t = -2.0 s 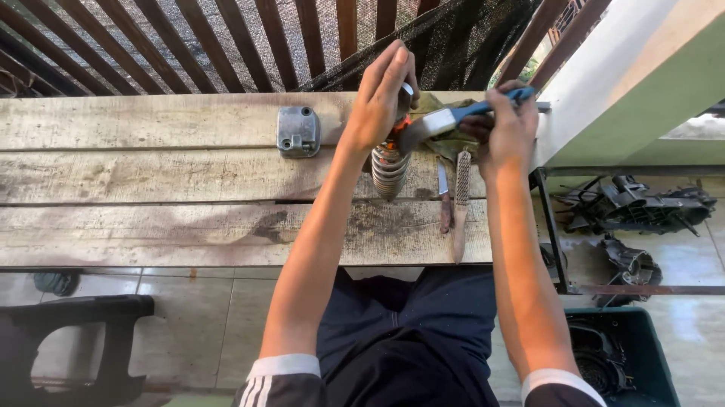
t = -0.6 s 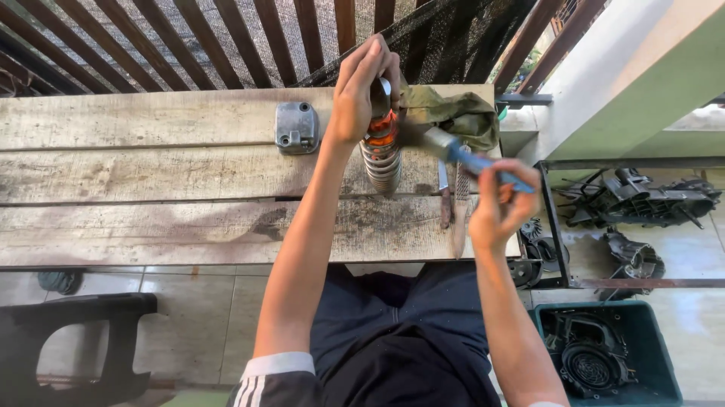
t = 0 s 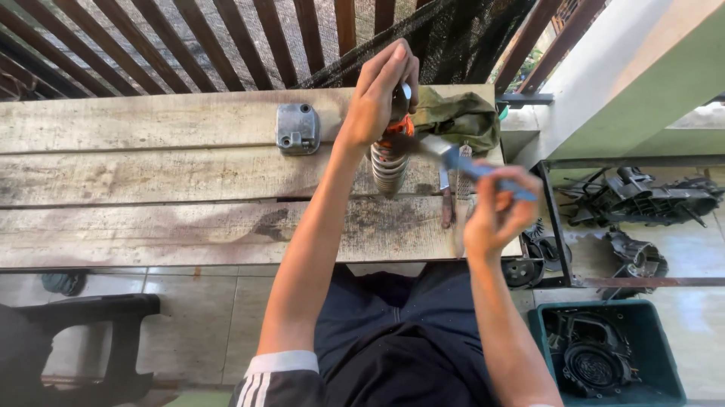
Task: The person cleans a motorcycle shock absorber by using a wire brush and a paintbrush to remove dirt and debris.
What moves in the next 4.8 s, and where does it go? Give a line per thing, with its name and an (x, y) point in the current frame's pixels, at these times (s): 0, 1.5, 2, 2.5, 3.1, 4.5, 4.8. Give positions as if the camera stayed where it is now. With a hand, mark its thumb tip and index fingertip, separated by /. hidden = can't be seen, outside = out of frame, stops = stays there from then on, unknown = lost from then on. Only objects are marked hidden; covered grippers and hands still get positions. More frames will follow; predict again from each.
shock absorber with orange collar: (392, 141) (377, 153) (395, 146) (391, 139) (396, 144) (390, 137) (390, 133)
blue-handled paintbrush: (462, 163) (458, 177) (484, 165) (422, 233) (518, 174) (504, 205) (504, 205)
wooden wire brush: (462, 201) (462, 201) (462, 201) (462, 201) (462, 201) (440, 196) (442, 169)
left hand: (401, 50)/(401, 80) (359, 85)/(357, 118) (408, 84)/(406, 107) (400, 50)/(401, 80) (404, 48)/(408, 83) (396, 45)/(390, 75) (384, 39)/(382, 72)
right hand: (484, 175)/(498, 172) (491, 176)/(500, 167) (507, 168)/(521, 164) (441, 240)/(453, 233) (515, 185)/(517, 178) (444, 249)/(457, 216) (441, 221)/(455, 189)

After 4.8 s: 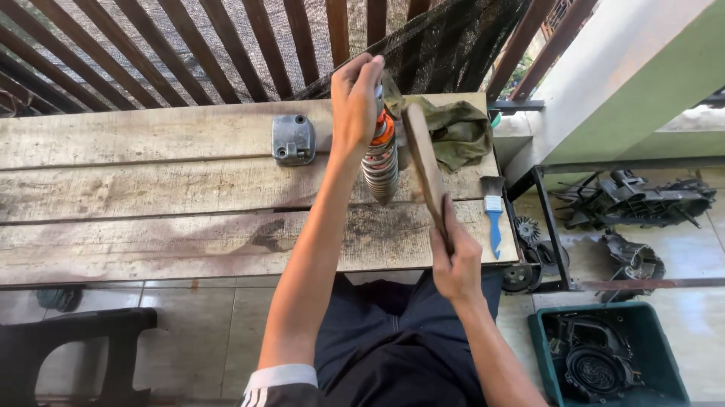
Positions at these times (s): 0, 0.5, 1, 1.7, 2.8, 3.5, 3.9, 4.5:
shock absorber with orange collar: (382, 145) (387, 148) (391, 165) (391, 157) (389, 171) (390, 155) (388, 173) (387, 183)
wooden wire brush: (429, 181) (444, 185) (411, 145) (425, 192) (420, 131) (421, 183) (408, 166) (438, 224)
left hand: (373, 54)/(372, 86) (409, 74)/(388, 90) (375, 77)/(377, 101) (376, 78)/(382, 97) (394, 76)/(396, 94) (375, 76)/(385, 92) (380, 81)/(388, 96) (367, 85)/(378, 109)
right hand: (435, 229)/(447, 197) (442, 245)/(454, 204) (408, 199)/(423, 162) (422, 254)/(436, 214) (417, 188)/(432, 149) (419, 243)/(432, 204) (404, 238)/(421, 198) (443, 262)/(445, 232)

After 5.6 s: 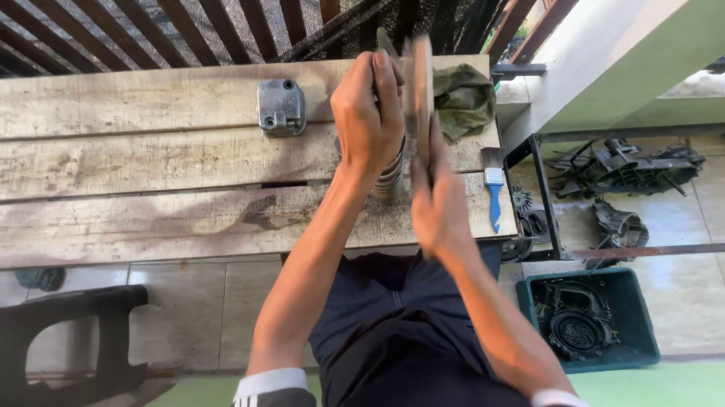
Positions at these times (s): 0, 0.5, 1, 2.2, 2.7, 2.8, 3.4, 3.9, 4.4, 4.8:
shock absorber with orange collar: (390, 170) (401, 167) (393, 164) (387, 152) (392, 147) (397, 158) (384, 142) (395, 144) (376, 140) (382, 139)
wooden wire brush: (421, 122) (440, 177) (420, 150) (411, 165) (431, 174) (415, 139) (402, 240) (419, 129) (409, 251) (400, 134)
left hand: (384, 55)/(389, 78) (400, 57)/(406, 80) (390, 50)/(397, 75) (369, 54)/(384, 80) (369, 55)/(386, 80) (378, 66)/(390, 87) (349, 58)/(369, 80) (376, 69)/(385, 91) (348, 52)/(366, 73) (354, 70)/(371, 89)
right hand: (415, 159)/(439, 115) (434, 234)/(454, 182) (406, 199)/(435, 146) (407, 220)/(425, 174) (427, 210)/(443, 158) (417, 168)/(429, 118) (410, 288)/(406, 240) (433, 177)/(444, 119) (434, 284)/(425, 240) (402, 198)/(420, 144)

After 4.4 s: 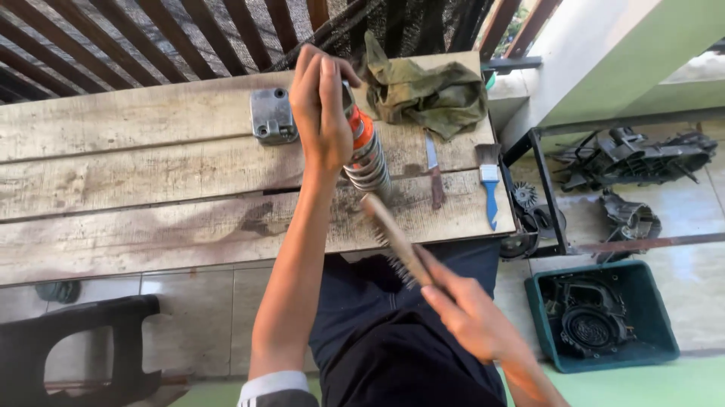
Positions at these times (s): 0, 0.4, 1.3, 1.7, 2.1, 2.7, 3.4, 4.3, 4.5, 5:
shock absorber with orange collar: (362, 142) (367, 142) (358, 143) (358, 144) (358, 144) (370, 146) (380, 164) (379, 170) (386, 150) (386, 176)
wooden wire brush: (402, 251) (388, 135) (461, 94) (422, 76) (422, 78) (429, 151) (406, 165) (407, 166) (414, 240) (409, 114)
left hand: (329, 58)/(350, 77) (334, 76)/(355, 92) (318, 80)/(341, 99) (328, 83)/(351, 101) (328, 86)/(352, 104) (353, 68)/(371, 103) (370, 58)/(357, 90) (383, 74)/(372, 99) (374, 66)/(362, 96) (394, 78)/(375, 105)
right hand: (428, 283)/(418, 240) (392, 199)/(409, 144) (404, 166)/(430, 155) (372, 145)/(407, 122) (374, 148)/(407, 124) (435, 193)/(453, 139) (409, 222)/(424, 165) (412, 229)/(429, 170) (433, 280)/(434, 228) (408, 159)/(421, 99)

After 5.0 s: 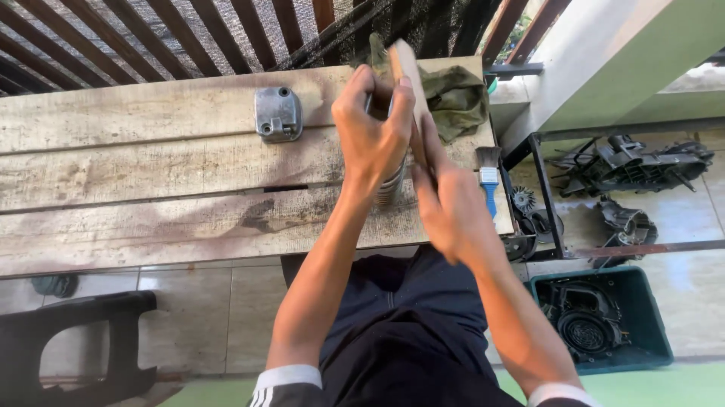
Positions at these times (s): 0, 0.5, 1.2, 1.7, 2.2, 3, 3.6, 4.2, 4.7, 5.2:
shock absorber with orange collar: (392, 179) (392, 152) (389, 169) (392, 158) (388, 174) (391, 170) (402, 176) (385, 162) (392, 174) (386, 169)
wooden wire brush: (416, 119) (419, 241) (413, 153) (433, 177) (423, 173) (431, 172) (429, 146) (421, 212) (417, 144) (413, 169)
left hand: (402, 83)/(383, 109) (388, 75)/(376, 105) (383, 74)/(374, 105) (412, 86)/(395, 113) (396, 75)/(380, 102) (412, 83)/(394, 115) (415, 77)/(397, 108) (387, 70)/(373, 103) (396, 80)/(381, 109) (383, 68)/(370, 101)
right hand: (414, 162)/(427, 104) (435, 296)/(426, 243) (413, 200)/(432, 147) (436, 227)/(452, 175) (428, 228)/(441, 176) (436, 227)/(448, 175) (429, 197)/(446, 139) (438, 262)/(444, 204) (420, 193)/(433, 132) (418, 226)/(434, 169)

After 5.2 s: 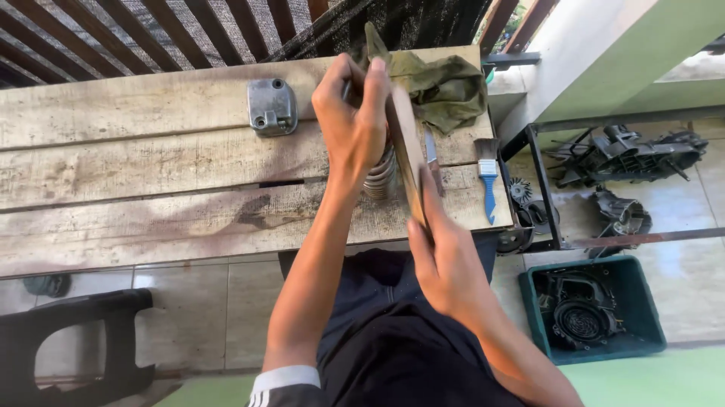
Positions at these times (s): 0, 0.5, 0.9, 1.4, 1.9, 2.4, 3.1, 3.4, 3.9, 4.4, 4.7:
shock absorber with orange collar: (381, 164) (385, 145) (385, 151) (370, 143) (381, 150) (377, 154) (374, 147) (373, 146) (367, 149) (372, 145) (374, 147)
wooden wire brush: (408, 164) (435, 197) (401, 106) (385, 257) (410, 165) (407, 169) (427, 190) (425, 188) (429, 206) (381, 247) (451, 186)
left hand: (376, 59)/(362, 94) (385, 63)/(372, 95) (379, 70)/(372, 94) (348, 69)/(341, 99) (376, 87)/(359, 112) (369, 79)/(358, 105) (374, 88)/(363, 106) (373, 87)/(361, 106) (362, 92)/(350, 107) (362, 87)/(349, 105) (367, 92)/(354, 105)
right hand: (414, 222)/(430, 164) (441, 256)/(453, 201) (407, 160)/(425, 104) (416, 299)/(403, 246) (414, 230)/(429, 168) (410, 234)/(426, 179) (439, 234)/(447, 192) (436, 233)/(442, 191) (441, 255)/(445, 212) (411, 272)/(409, 241) (456, 240)/(462, 191)

